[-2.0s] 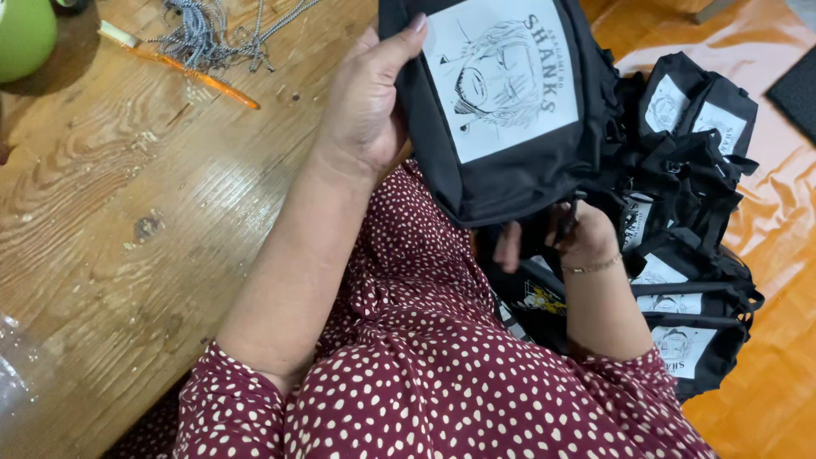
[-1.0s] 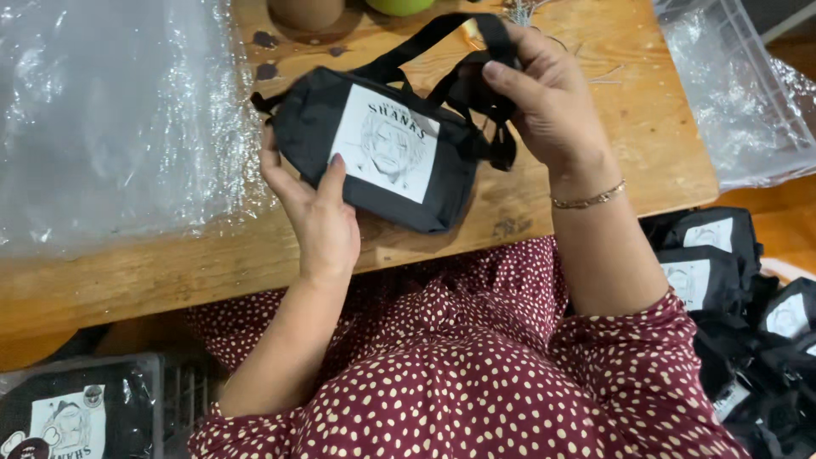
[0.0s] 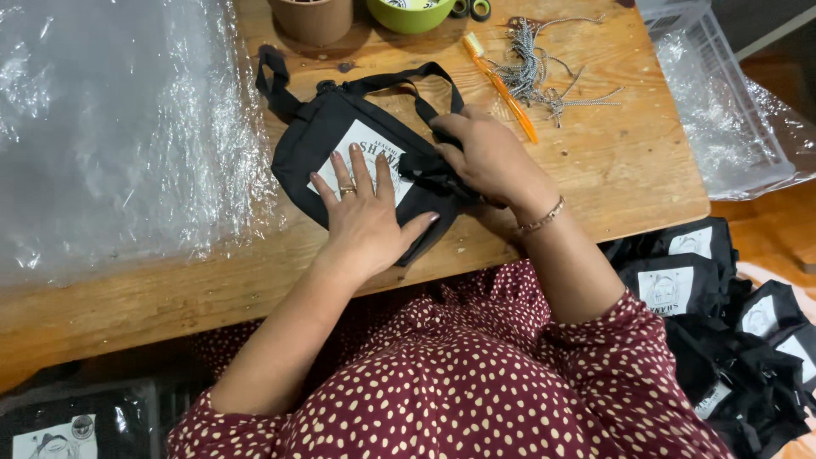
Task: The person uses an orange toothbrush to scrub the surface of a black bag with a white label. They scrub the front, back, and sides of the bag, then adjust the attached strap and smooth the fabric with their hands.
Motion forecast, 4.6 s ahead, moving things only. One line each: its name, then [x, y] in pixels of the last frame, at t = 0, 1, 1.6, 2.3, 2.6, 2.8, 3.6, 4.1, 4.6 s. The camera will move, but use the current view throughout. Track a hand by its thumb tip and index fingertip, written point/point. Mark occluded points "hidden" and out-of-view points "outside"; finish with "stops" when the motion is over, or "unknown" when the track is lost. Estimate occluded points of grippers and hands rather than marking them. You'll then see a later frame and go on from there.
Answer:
black shoulder bag with white label: [367, 172] [344, 184] [340, 186] [345, 181] [344, 181] [345, 181] [344, 179] [343, 178] [349, 182]
orange toothbrush: [500, 87] [489, 70] [413, 71] [404, 115] [423, 176] [419, 131] [428, 95] [408, 150] [395, 122]
left hand: [432, 220]/[379, 159] [376, 167]/[370, 136] [410, 179]/[368, 128] [417, 215]/[355, 115] [415, 228]/[361, 120] [417, 230]/[363, 122] [418, 225]/[354, 115] [418, 221]/[339, 102] [391, 174]/[310, 123]
right hand: [438, 148]/[433, 121] [534, 100]/[534, 100] [427, 99]/[415, 90] [431, 120]/[440, 133] [430, 169]/[453, 179] [427, 131]/[450, 139] [447, 97]/[465, 110] [420, 151]/[439, 147] [415, 129]/[416, 114]

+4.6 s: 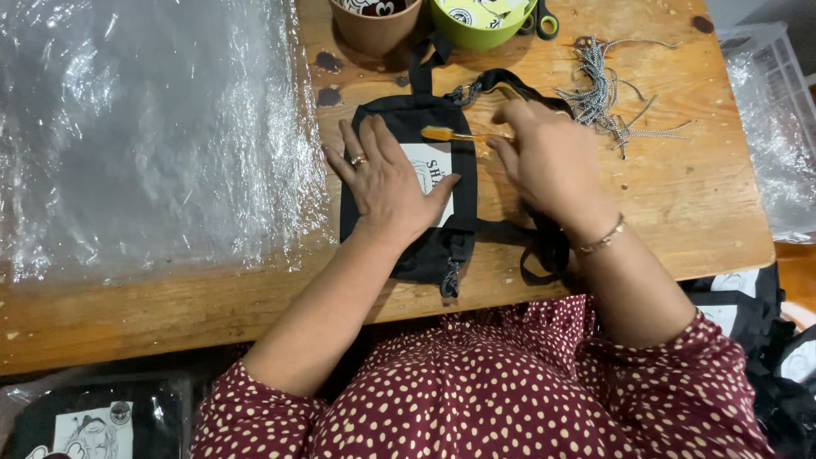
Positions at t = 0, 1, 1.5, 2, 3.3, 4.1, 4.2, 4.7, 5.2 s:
black shoulder bag with white label: [409, 189] [416, 194] [415, 192] [443, 184] [447, 193] stops
orange toothbrush: [482, 138] [448, 117] [447, 123] [514, 155] [512, 152] [506, 170] [497, 172] [506, 173] [505, 165]
left hand: [454, 185]/[378, 119] [464, 181]/[399, 136] [464, 183]/[396, 139] [428, 178]/[390, 155] [439, 171]/[428, 137] [463, 187]/[425, 135] [464, 189]/[428, 128] [470, 198]/[425, 130] [481, 215]/[425, 124]
right hand: [493, 143]/[496, 124] [461, 117]/[475, 110] [457, 125]/[466, 117] [532, 168]/[544, 159] [517, 177]/[527, 163] [533, 195]/[530, 175] [525, 193]/[519, 171] [533, 194]/[520, 183] [534, 179]/[521, 164]

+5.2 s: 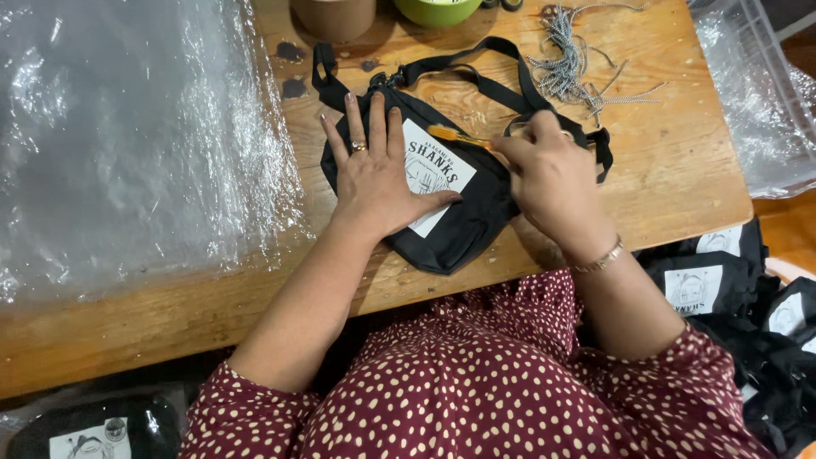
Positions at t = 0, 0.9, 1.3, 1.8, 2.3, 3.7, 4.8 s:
black shoulder bag with white label: [420, 179] [421, 179] [422, 178] [423, 175] [419, 175] [418, 160] [419, 163]
orange toothbrush: [479, 143] [451, 120] [498, 157] [511, 174] [503, 215] [432, 196] [519, 201]
left hand: [459, 196]/[395, 107] [459, 194]/[384, 106] [460, 193]/[385, 102] [447, 158]/[383, 101] [434, 148]/[383, 101] [393, 134]/[367, 80] [428, 130]/[375, 90]
right hand: [509, 154]/[495, 140] [480, 133]/[465, 115] [536, 170]/[519, 155] [544, 197]/[531, 178] [514, 230]/[519, 214] [444, 203]/[430, 189] [555, 220]/[541, 202]

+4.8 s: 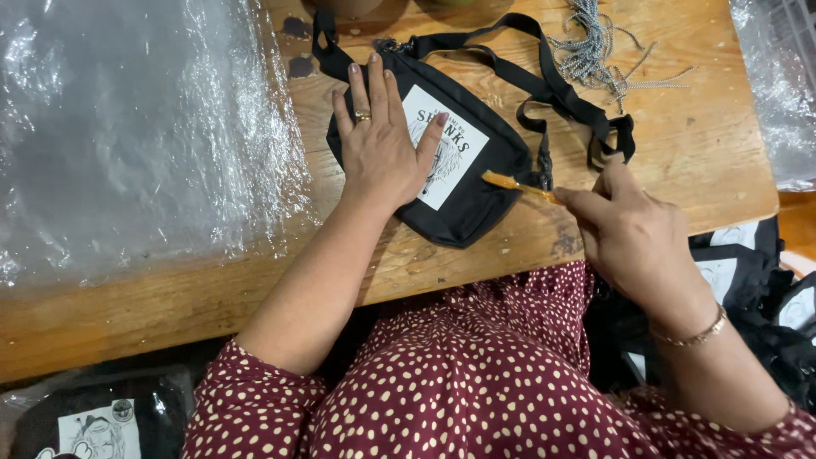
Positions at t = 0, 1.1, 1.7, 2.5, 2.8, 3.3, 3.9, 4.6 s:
black shoulder bag with white label: [431, 149] [428, 150] [427, 153] [438, 181] [391, 172] stops
orange toothbrush: [535, 191] [520, 186] [494, 202] [495, 164] [456, 194] [418, 110] [458, 116] [403, 86]
left hand: [442, 115]/[386, 70] [429, 119]/[383, 72] [427, 128]/[394, 79] [424, 145]/[396, 113] [426, 144]/[386, 119] [455, 172]/[414, 127] [453, 168]/[411, 125] [453, 172]/[414, 120]
right hand: [573, 213]/[558, 193] [537, 201]/[534, 185] [522, 209]/[510, 204] [495, 196]/[503, 165] [466, 218]/[466, 187] [448, 119]/[430, 112] [496, 125]/[478, 116] [425, 92]/[409, 85]

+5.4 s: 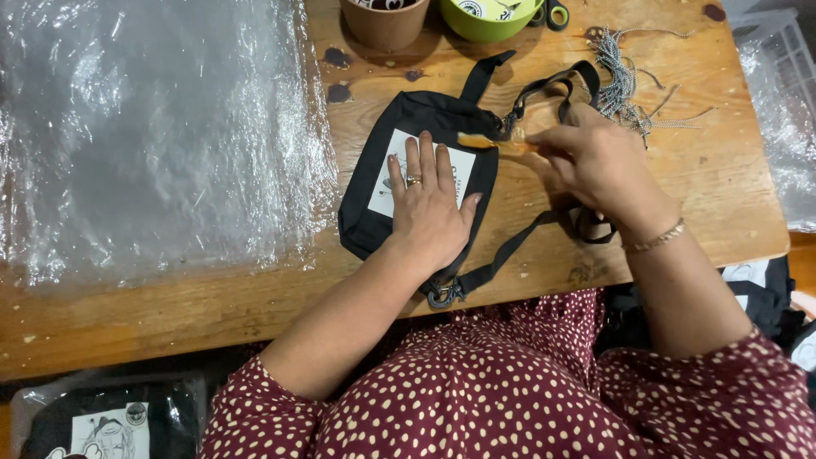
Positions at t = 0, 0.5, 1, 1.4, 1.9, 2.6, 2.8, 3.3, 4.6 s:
black shoulder bag with white label: [420, 189] [420, 190] [422, 189] [428, 192] [496, 168] [479, 165] [483, 168] [460, 173] [449, 170]
orange toothbrush: [513, 145] [504, 141] [510, 203] [509, 114] [547, 48] [422, 252] [502, 166] [515, 124] [475, 150]
left hand: [478, 196]/[442, 149] [479, 198]/[440, 152] [508, 237]/[441, 150] [505, 225]/[449, 154] [443, 154]/[436, 142] [417, 148]/[393, 116] [433, 144]/[410, 114] [483, 225]/[465, 177] [459, 187]/[441, 158]
right hand: [541, 155]/[532, 147] [526, 150]/[518, 144] [535, 206]/[527, 193] [516, 142]/[524, 108] [558, 111]/[593, 104] [441, 286]/[462, 244] [552, 188]/[527, 197] [533, 150]/[523, 126] [505, 163]/[484, 145]

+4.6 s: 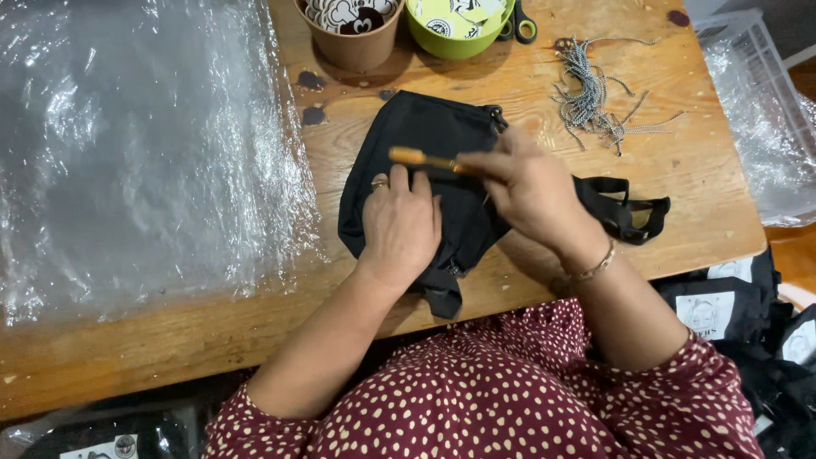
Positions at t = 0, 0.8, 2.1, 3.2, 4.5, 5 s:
black shoulder bag with white label: [427, 185] [423, 182] [450, 195] [456, 196] [449, 201] [448, 201]
orange toothbrush: [451, 164] [463, 126] [513, 118] [501, 125] [464, 219] [503, 118]
left hand: [438, 202]/[419, 174] [462, 209]/[412, 153] [452, 186]/[406, 138] [454, 206]/[400, 143] [437, 271]/[407, 137] [437, 270]/[408, 137]
right hand: [482, 176]/[460, 160] [489, 133]/[472, 126] [532, 142]/[521, 120] [522, 148]/[511, 130] [494, 205]/[478, 205] [536, 123]/[524, 109]

